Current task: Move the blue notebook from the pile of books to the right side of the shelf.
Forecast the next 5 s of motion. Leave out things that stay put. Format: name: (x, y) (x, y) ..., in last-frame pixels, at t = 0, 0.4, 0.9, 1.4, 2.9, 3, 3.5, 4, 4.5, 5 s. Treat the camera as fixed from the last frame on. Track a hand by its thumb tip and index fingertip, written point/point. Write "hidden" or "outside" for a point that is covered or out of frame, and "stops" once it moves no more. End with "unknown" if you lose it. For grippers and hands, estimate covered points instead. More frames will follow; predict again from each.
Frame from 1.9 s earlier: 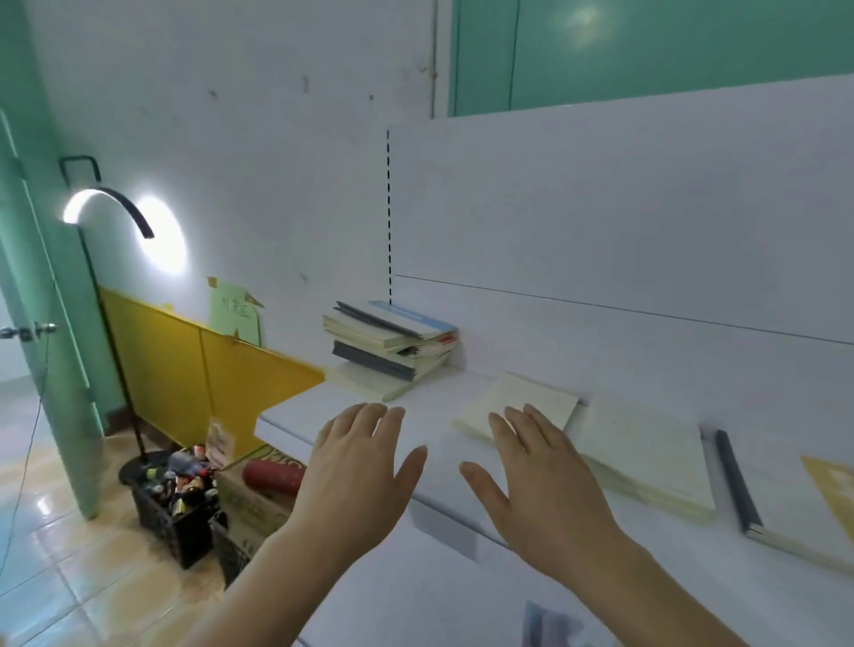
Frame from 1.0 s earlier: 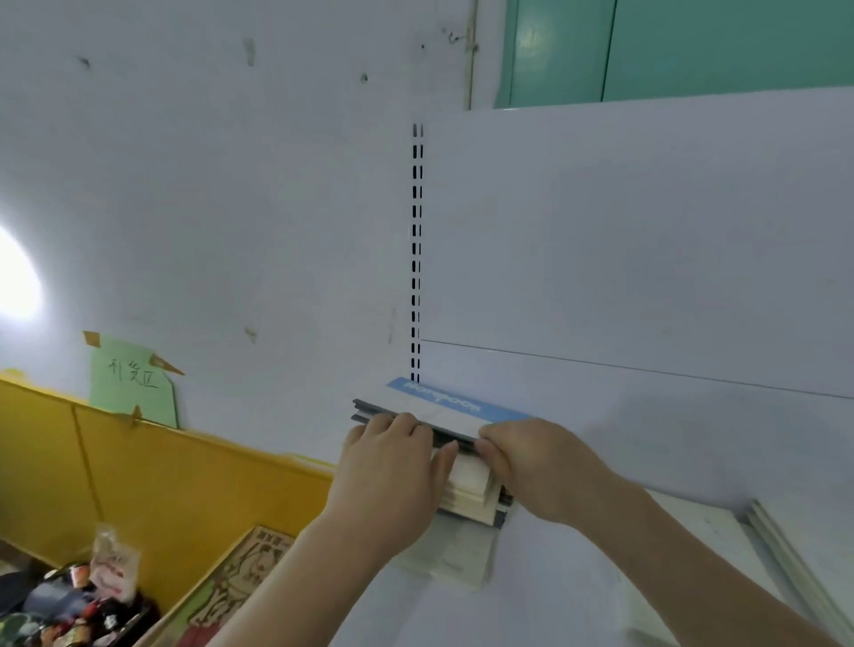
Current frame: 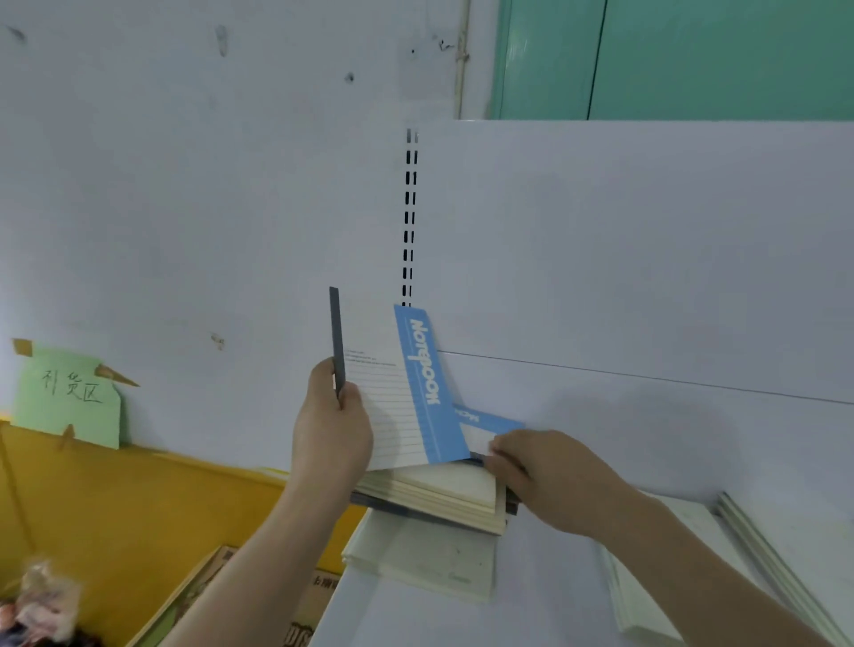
blue-striped notebook: (398, 387) (376, 370) (418, 338) (522, 273) hidden hidden hidden hidden hidden hidden
blue-striped notebook: (480, 434) (502, 385) (466, 379) (552, 390) outside outside outside outside outside outside
left hand: (344, 378)/(347, 355) (322, 370)/(322, 343) (440, 373)/(432, 345) (497, 398)/(497, 341) outside outside outside outside outside outside
right hand: (484, 450)/(507, 471) (567, 384)/(581, 416) (472, 451)/(483, 426) (582, 468)/(636, 386) outside outside outside outside outside outside

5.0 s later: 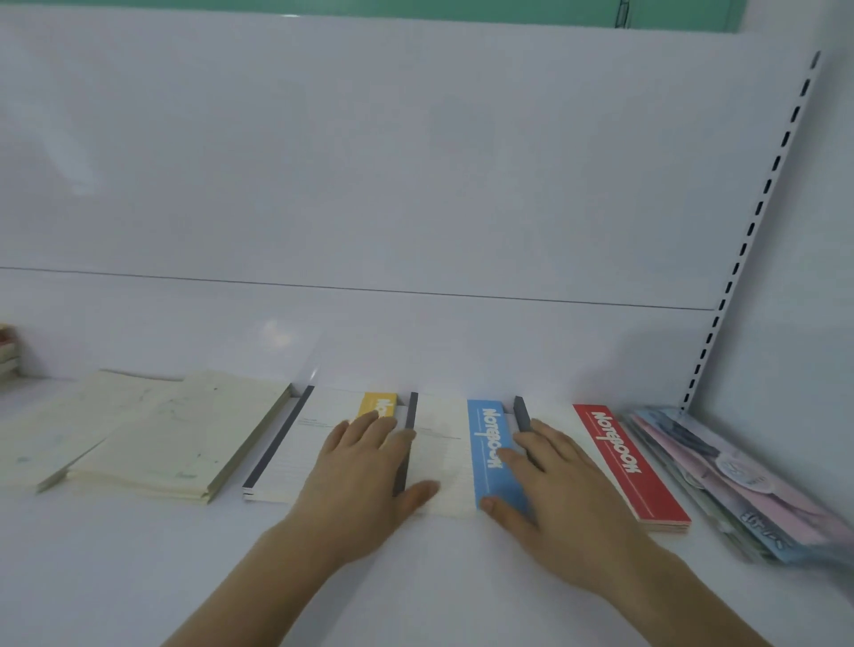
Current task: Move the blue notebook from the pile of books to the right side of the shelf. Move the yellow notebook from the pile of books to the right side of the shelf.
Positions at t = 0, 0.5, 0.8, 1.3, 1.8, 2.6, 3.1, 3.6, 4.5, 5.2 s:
left hand: (437, 482)/(413, 436) (226, 515)/(207, 463) outside outside outside outside outside outside outside outside
right hand: (482, 491)/(498, 449) (263, 536)/(311, 444) outside/(10, 462) outside outside outside outside outside outside outside/(6, 476)

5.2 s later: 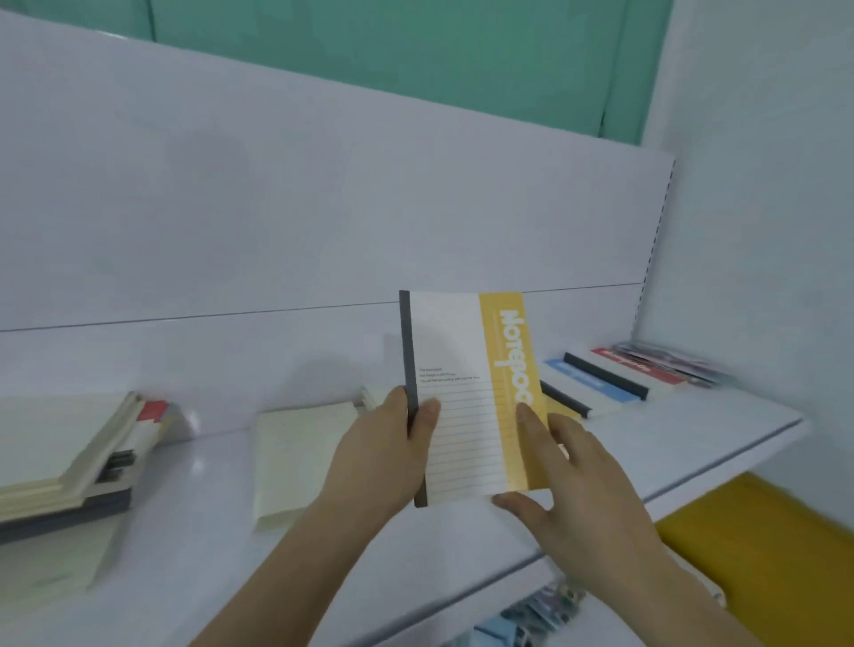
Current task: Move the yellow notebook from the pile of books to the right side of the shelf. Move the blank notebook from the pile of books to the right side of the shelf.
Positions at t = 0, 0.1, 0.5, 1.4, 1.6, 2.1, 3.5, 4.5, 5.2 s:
yellow-striped notebook: (471, 396) (510, 402) (579, 405) (533, 396) (532, 399) (529, 398) stops
blank cream notebook: (47, 440) (47, 440) (47, 440) (47, 440) (47, 440) (47, 440) (47, 440) (64, 444) (111, 371)
left hand: (429, 391)/(419, 418) (475, 396)/(463, 386) (555, 401)/(515, 365) (545, 425)/(506, 418) (546, 427)/(508, 420) (538, 425)/(504, 412) (346, 463)/(312, 447) (68, 452)/(11, 475) outside
right hand: (493, 513)/(523, 421) (549, 504)/(570, 430) (617, 454)/(617, 393) (571, 409)/(562, 405) (571, 419)/(560, 409) (569, 419)/(542, 398) (432, 470)/(379, 413) (82, 425)/(130, 446) (113, 355)/(91, 360)

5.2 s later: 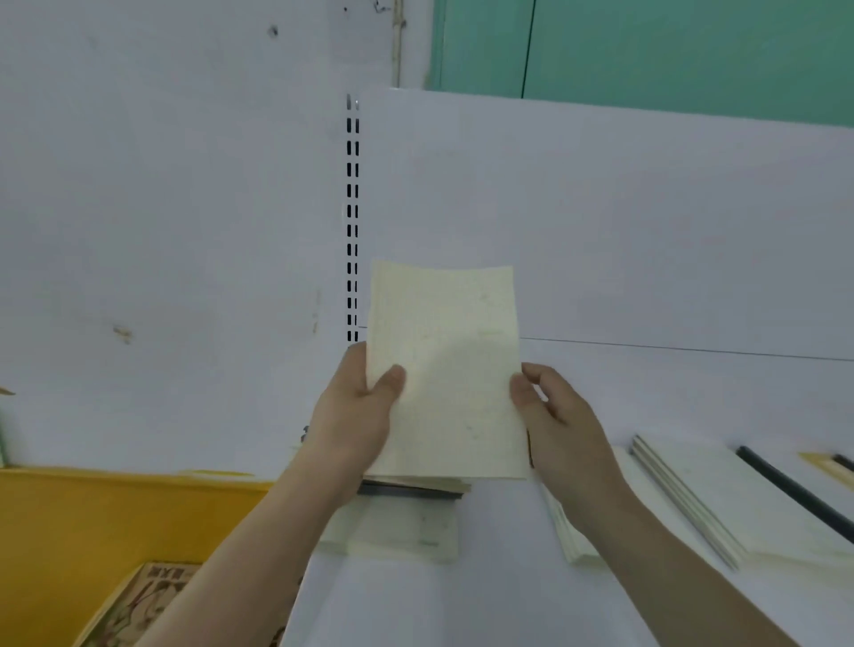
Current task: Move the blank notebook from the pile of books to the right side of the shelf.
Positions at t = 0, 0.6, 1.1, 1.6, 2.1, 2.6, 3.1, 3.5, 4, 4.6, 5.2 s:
blank cream notebook: (444, 372) (309, 362) (341, 362) (462, 358) (573, 381) (727, 429) (758, 397) (742, 435) (742, 488) (755, 494) (778, 500)
blank cream notebook: hidden (406, 438) (476, 417) (601, 392) (753, 398) outside (817, 479) (793, 516) hidden hidden hidden
left hand: (395, 361)/(396, 350) (272, 348)/(265, 334) (300, 349)/(293, 334) (431, 352)/(435, 336) (551, 377)/(555, 363) (718, 421)/(714, 410) (750, 383)/(715, 355) (717, 422)/(697, 401) (712, 469)/(673, 471) (702, 457)/(684, 466) (489, 397)/(474, 380)
right hand: (519, 374)/(500, 374) (414, 424)/(461, 436) (520, 408)/(528, 408) (658, 408)/(668, 405) (827, 425)/(835, 422) outside outside/(853, 409) (820, 447)/(823, 450) (808, 496)/(840, 510) (795, 484)/(793, 491) (598, 452)/(581, 439)

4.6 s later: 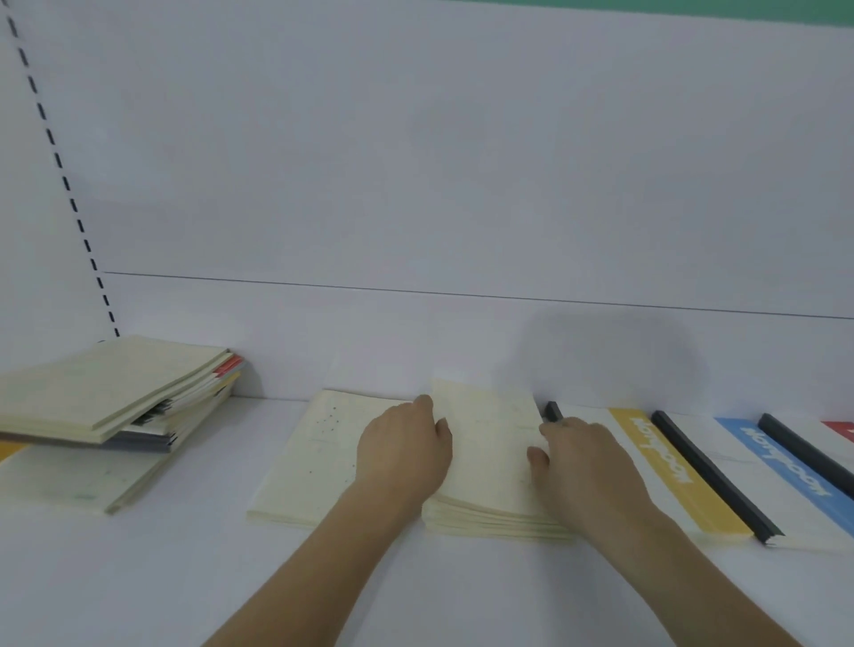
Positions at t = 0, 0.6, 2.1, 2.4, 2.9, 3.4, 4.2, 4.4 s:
blank cream notebook: (107, 380) (107, 380) (74, 326) (138, 344) (291, 402) (349, 437) (336, 453) (333, 454)
blank cream notebook: hidden hidden (252, 350) (208, 351) (232, 333) hidden hidden hidden
left hand: (437, 410)/(427, 421) (126, 341)/(135, 324) outside/(13, 326) (72, 349)/(85, 346) (235, 392)/(240, 354) (296, 438)/(286, 448) (297, 433)/(295, 436) (252, 379)/(263, 363)
right hand: (531, 440)/(539, 447) (219, 402)/(238, 389) (278, 365)/(287, 343) (241, 379)/(224, 357) (332, 404)/(320, 420) (387, 432)/(403, 432) (352, 444)/(392, 447) (325, 411)/(346, 418)

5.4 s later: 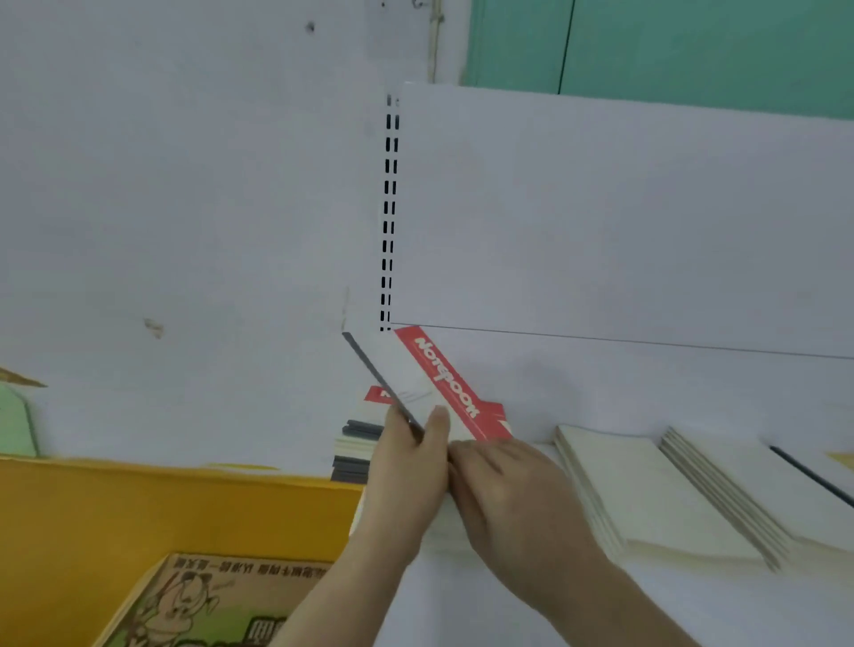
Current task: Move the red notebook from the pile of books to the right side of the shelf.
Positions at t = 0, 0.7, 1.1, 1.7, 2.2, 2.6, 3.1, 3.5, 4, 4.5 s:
red-striped notebook: (427, 383) (378, 406) (406, 413) (460, 364) hidden hidden hidden hidden hidden hidden
red-striped notebook: (374, 410) (460, 426) (456, 341) (547, 421) outside outside outside outside outside outside
left hand: (433, 397)/(433, 402) (332, 396)/(344, 390) (372, 388)/(393, 382) (499, 420)/(498, 400) outside outside outside outside outside outside
right hand: (450, 473)/(447, 476) (468, 435)/(471, 443) (481, 400)/(477, 378) (576, 448)/(613, 398) outside outside outside outside outside outside

